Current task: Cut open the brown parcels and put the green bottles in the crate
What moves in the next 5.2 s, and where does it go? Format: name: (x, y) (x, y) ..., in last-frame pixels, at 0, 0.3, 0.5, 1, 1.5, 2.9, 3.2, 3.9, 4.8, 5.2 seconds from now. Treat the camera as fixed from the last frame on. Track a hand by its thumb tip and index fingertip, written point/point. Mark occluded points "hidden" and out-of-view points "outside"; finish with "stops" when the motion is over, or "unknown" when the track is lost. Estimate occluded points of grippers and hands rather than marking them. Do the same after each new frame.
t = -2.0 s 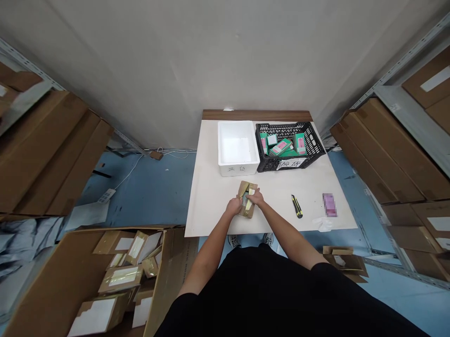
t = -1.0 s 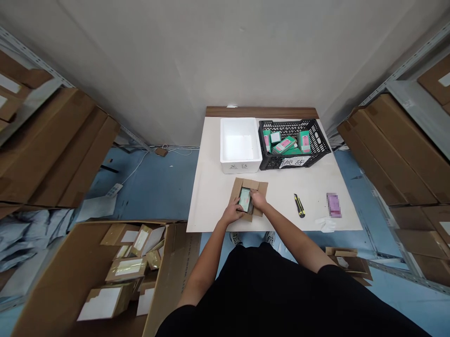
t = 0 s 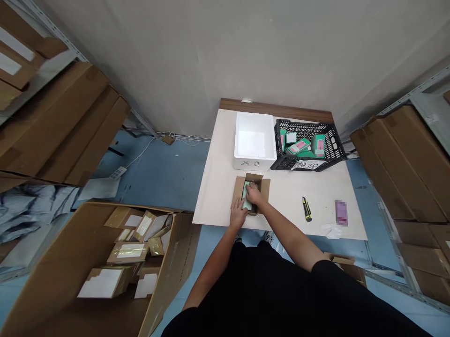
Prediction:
brown cardboard parcel: (250, 195) (250, 195) (250, 195) (249, 195) (238, 192) stops
green and pink product box: (247, 197) (247, 198) (248, 198) (247, 197) (258, 183) (287, 195) (286, 193) (285, 196) (284, 198) (291, 202)
light green bottle: hidden hidden hidden hidden hidden hidden hidden hidden (287, 192) (311, 186)
left hand: (246, 213)/(247, 214) (247, 214)/(248, 214) (247, 214)/(248, 214) (246, 212)/(247, 213) (234, 208)/(235, 210) (281, 201)/(281, 187) (280, 185)/(275, 177) (278, 192)/(281, 187) (280, 204)/(280, 189) (281, 196)/(279, 175)
right hand: (247, 196)/(245, 185) (246, 192)/(246, 182) (246, 191)/(247, 184) (249, 198)/(247, 185) (265, 183)/(270, 170) (281, 202)/(285, 184) (281, 201)/(285, 185) (288, 196)/(286, 188) (287, 194)/(291, 189) (315, 175)/(322, 173)

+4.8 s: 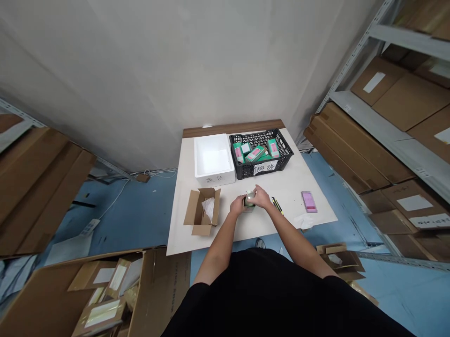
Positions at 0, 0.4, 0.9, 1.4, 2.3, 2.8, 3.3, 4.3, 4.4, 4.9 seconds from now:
light green bottle: (250, 197) (256, 186) (247, 182) (252, 174) (250, 175) (250, 176) (250, 177) (247, 197) (246, 200) (248, 203)
left hand: (249, 210)/(247, 196) (245, 202)/(238, 184) (250, 175)/(235, 159) (255, 170)/(239, 152) (256, 169)/(235, 150) (256, 169)/(236, 151) (254, 170)/(246, 150) (249, 198)/(249, 188) (248, 203)/(250, 193) (245, 200)/(246, 201)
right hand: (249, 199)/(252, 193) (255, 176)/(262, 172) (254, 185)/(249, 171) (253, 191)/(257, 164) (250, 188)/(258, 161) (247, 190)/(258, 162) (248, 192)/(259, 164) (252, 200)/(253, 206) stops

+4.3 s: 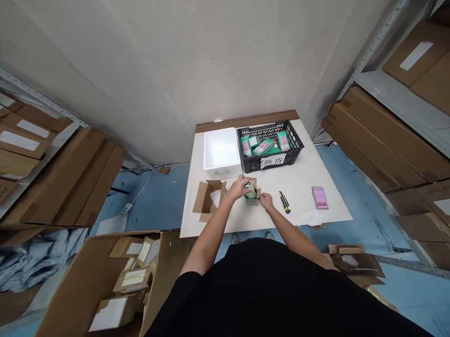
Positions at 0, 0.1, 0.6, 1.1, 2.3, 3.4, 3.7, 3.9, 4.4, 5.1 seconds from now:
green and pink product box: (252, 195) (253, 195) (253, 195) (254, 195) (257, 199) (257, 190) (262, 168) (271, 145) (278, 140) (278, 140)
left hand: (253, 191)/(253, 181) (252, 196)/(254, 186) (249, 192)/(251, 194) (249, 194)/(248, 189) (252, 200)/(254, 194) (255, 190)/(253, 182) (261, 170)/(258, 161) (273, 147)/(268, 136) (276, 127)/(273, 119) (207, 184)/(206, 175)
right hand: (256, 193)/(257, 198) (256, 194)/(257, 199) (259, 194)/(259, 199) (260, 195)/(259, 193) (258, 198)/(259, 195) (258, 189)/(261, 184) (267, 169)/(268, 162) (277, 146)/(278, 138) (299, 124)/(302, 115) (218, 176)/(215, 165)

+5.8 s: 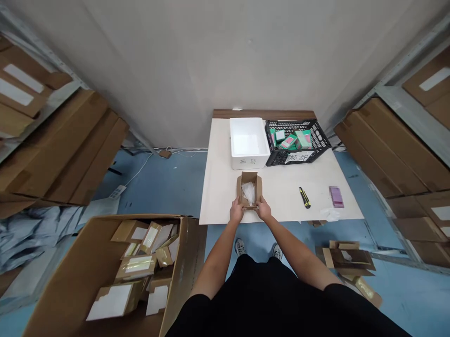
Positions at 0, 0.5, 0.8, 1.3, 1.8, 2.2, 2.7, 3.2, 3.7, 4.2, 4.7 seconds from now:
brown cardboard parcel: (249, 192) (292, 188) (345, 211) (397, 288) (352, 255) stops
brown cardboard parcel: (131, 232) (131, 232) (131, 232) (131, 232) (131, 232) (131, 232) (131, 232) (131, 232) (131, 232) (128, 239) (100, 252)
left hand: (244, 209)/(246, 206) (291, 205)/(292, 205) (353, 229)/(354, 228) (435, 307)/(445, 304) (399, 253)/(405, 247) (326, 216)/(328, 206) (205, 236)/(200, 224) (121, 288)/(109, 282) (141, 238)/(133, 232) (141, 245)/(134, 242) (109, 262)/(97, 259)
right hand: (254, 208)/(253, 206) (302, 211)/(301, 208) (363, 241)/(363, 237) (441, 328)/outside (421, 264)/(428, 255) (338, 213)/(339, 200) (216, 224)/(209, 210) (135, 257)/(118, 252) (141, 231)/(132, 226) (141, 234)/(132, 233) (118, 244)/(107, 244)

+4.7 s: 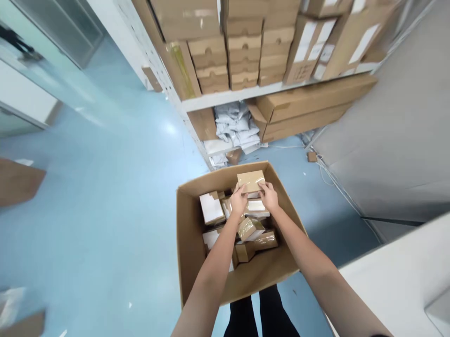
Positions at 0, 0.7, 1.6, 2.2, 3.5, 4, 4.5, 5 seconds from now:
brown cardboard parcel: (251, 183) (415, 281) outside outside outside outside outside outside
left hand: (246, 195)/(245, 184) (388, 291)/(399, 272) outside outside outside outside outside outside
right hand: (260, 193)/(257, 184) (425, 314)/(423, 295) outside outside outside outside outside outside

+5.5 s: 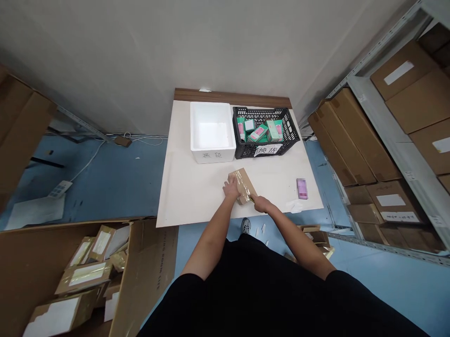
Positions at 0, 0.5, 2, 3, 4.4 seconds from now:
brown cardboard parcel: (243, 185) (245, 186) (233, 188) stops
yellow and black utility knife: (252, 198) (263, 189) (257, 196) (248, 170) (261, 193)
left hand: (243, 196)/(237, 177) (247, 195)/(237, 179) (243, 198)/(244, 187) (229, 200)/(227, 190) (242, 196)/(236, 186)
right hand: (255, 206)/(248, 197) (256, 194)/(265, 184) (254, 197)/(252, 189) (239, 174)/(250, 166) (258, 192)/(255, 186)

